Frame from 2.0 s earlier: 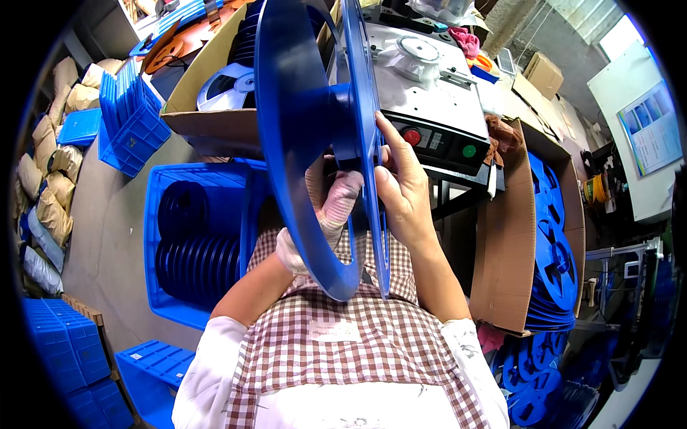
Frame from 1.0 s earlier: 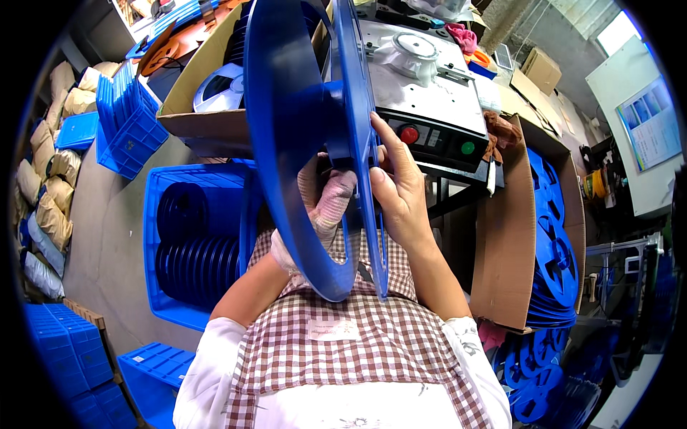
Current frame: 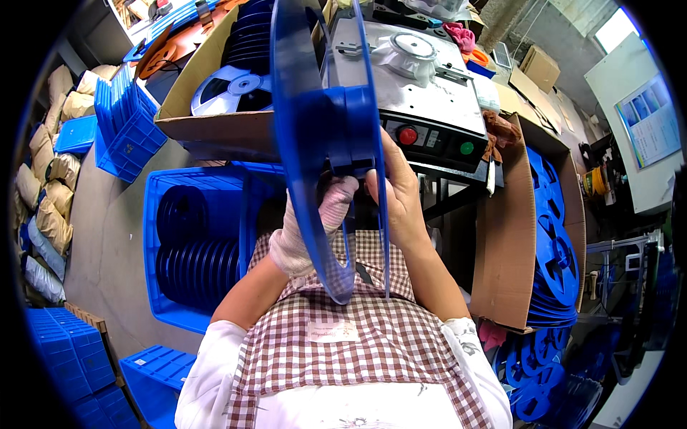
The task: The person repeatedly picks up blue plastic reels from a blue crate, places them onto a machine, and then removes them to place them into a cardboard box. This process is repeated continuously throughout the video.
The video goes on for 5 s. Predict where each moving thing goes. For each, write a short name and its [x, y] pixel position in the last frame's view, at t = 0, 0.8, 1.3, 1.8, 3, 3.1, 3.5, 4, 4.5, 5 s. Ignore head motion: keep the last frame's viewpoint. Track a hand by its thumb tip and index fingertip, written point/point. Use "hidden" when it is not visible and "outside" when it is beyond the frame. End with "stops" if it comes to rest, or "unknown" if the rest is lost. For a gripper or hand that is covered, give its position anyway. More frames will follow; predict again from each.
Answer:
blue plastic reel: [339, 131] [307, 150] [306, 140] [313, 137] [404, 90] [414, 67] [412, 48] stops
left hand: [347, 183]/[346, 160] [320, 188]/[300, 143] [316, 186]/[291, 140] [315, 187]/[283, 139] [364, 99]/[380, 85] [357, 56]/[368, 51] [358, 48]/[359, 39] [321, 108]/[299, 80] [318, 123]/[303, 94] [316, 175]/[324, 153]
right hand: [363, 172]/[369, 125] [354, 181]/[372, 117] [344, 186]/[362, 121] [348, 183]/[366, 120] [425, 113]/[431, 71] [428, 85]/[432, 52] [417, 50]/[422, 32] [473, 88]/[494, 68] [455, 145]/[481, 134] [549, 277]/[566, 254]

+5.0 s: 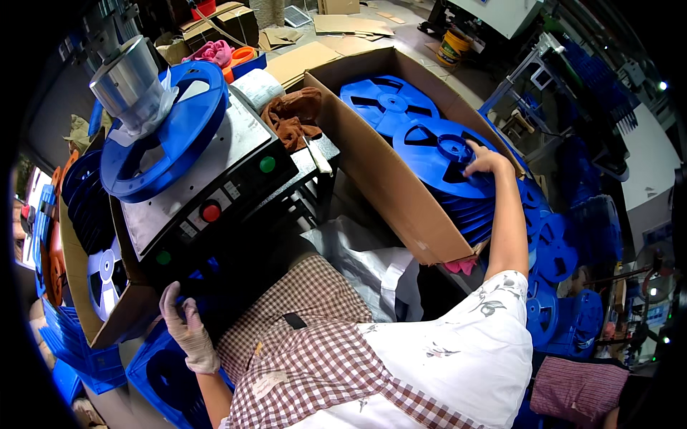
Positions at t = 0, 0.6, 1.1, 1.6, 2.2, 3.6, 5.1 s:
blue plastic reel: [166, 129] [166, 129] [166, 129] [166, 129] [161, 125] [157, 377] hidden
blue reel flange disc: [451, 152] [438, 119] [259, 192] [384, 266] [417, 210] [185, 328] [265, 220]
blue reel half with hub: [106, 272] [106, 272] [106, 272] [106, 272] [106, 272] [106, 272] [93, 279]
left hand: [188, 303]/[176, 286] [253, 276]/[225, 236] [193, 284]/[199, 264] [323, 328]/[333, 321] [177, 179]/[162, 143] [158, 403]/[154, 397] [80, 305]/[69, 284]
right hand: [464, 175]/[465, 138] [478, 137]/[422, 121] [380, 169]/[357, 171] [429, 225]/[376, 212] [479, 234]/[410, 198] [270, 305]/[229, 286] [337, 230]/[282, 232]

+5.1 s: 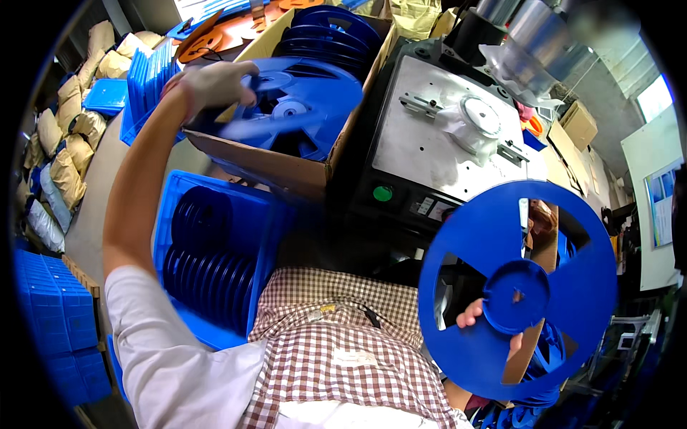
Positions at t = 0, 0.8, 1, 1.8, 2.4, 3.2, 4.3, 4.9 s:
blue reel flange disc: [517, 293] [535, 321] [485, 271] [393, 256] [401, 247] [436, 246] [476, 105] [484, 114]
blue reel half with hub: [288, 107] [469, 289] [420, 248] [285, 247] [292, 238] [373, 227] [467, 123] [475, 131]
left hand: [243, 102]/[250, 74] [427, 344]/[437, 271] [405, 305]/[401, 240] [380, 275]/[366, 224] [385, 271]/[376, 228] [409, 279]/[407, 230] [417, 108]/[419, 100] [375, 184]/[375, 130]
right hand: [526, 333]/[491, 294] [461, 316]/[447, 267] [428, 295]/[440, 244] [402, 294]/[424, 240] [407, 287]/[427, 236] [424, 280]/[443, 227] [479, 123]/[485, 101] [503, 233]/[522, 217]

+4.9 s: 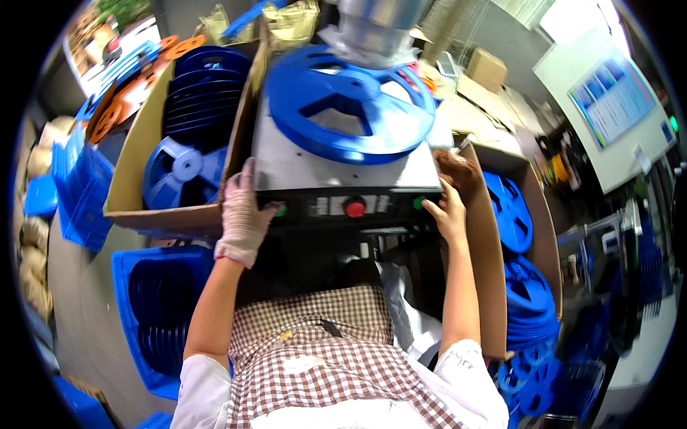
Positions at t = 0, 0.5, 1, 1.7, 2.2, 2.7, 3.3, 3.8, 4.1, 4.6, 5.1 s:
blue reel flange disc: [354, 94] [354, 94] [354, 94] [354, 94] [344, 93] [234, 154] [159, 278] [155, 304] hidden hidden hidden
blue reel half with hub: [351, 116] [351, 116] [351, 116] [351, 116] [343, 115] [247, 195] [166, 284] [160, 310] hidden hidden hidden
blue reel flange disc: [508, 212] [505, 206] [507, 204] [477, 261] [524, 280] [503, 295] [425, 250] [410, 248] [406, 238] [470, 260] [396, 252]
blue reel half with hub: [187, 167] [187, 167] [187, 167] [187, 167] [187, 167] [187, 167] [187, 167] [187, 167] [187, 167] [184, 175] [193, 231]
left hand: [272, 209]/[250, 159] [251, 221]/[249, 194] [303, 251]/[300, 223] [422, 270]/[444, 239] [380, 177]/[380, 123] [191, 226]/[186, 192] [136, 292]/[137, 286] [150, 300]/[149, 297] [136, 224]/[134, 205] [178, 189]/[169, 164] [166, 270]/[161, 214]
right hand: [423, 201]/[436, 177] [508, 207]/[514, 202] [513, 211]/[525, 210] [469, 285]/[514, 250] [510, 307]/[514, 280] [521, 329]/[492, 306] [457, 282]/[418, 280] [442, 271]/[394, 268] [444, 277]/[394, 270] [496, 291]/[443, 276] [438, 272]/[372, 263]

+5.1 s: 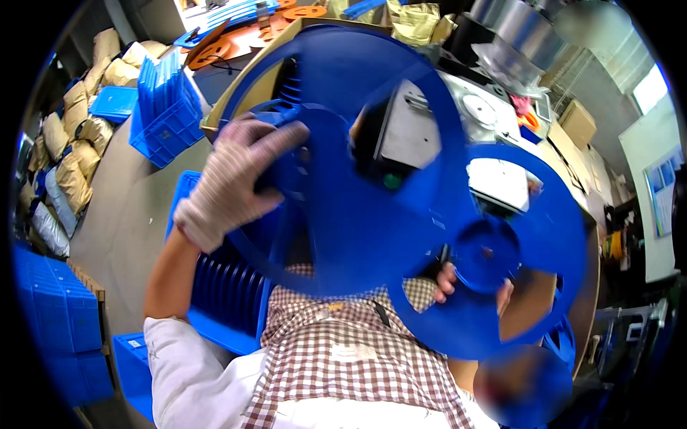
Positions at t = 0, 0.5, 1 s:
blue reel flange disc: [487, 254] [507, 285] [437, 240]
blue reel half with hub: [327, 161] [472, 270] [347, 211]
left hand: [274, 188]/[306, 131] [419, 325]/[442, 264] [400, 269]/[394, 217]
right hand: [516, 283]/[467, 255] [487, 289]/[462, 252] [448, 277]/[466, 222]

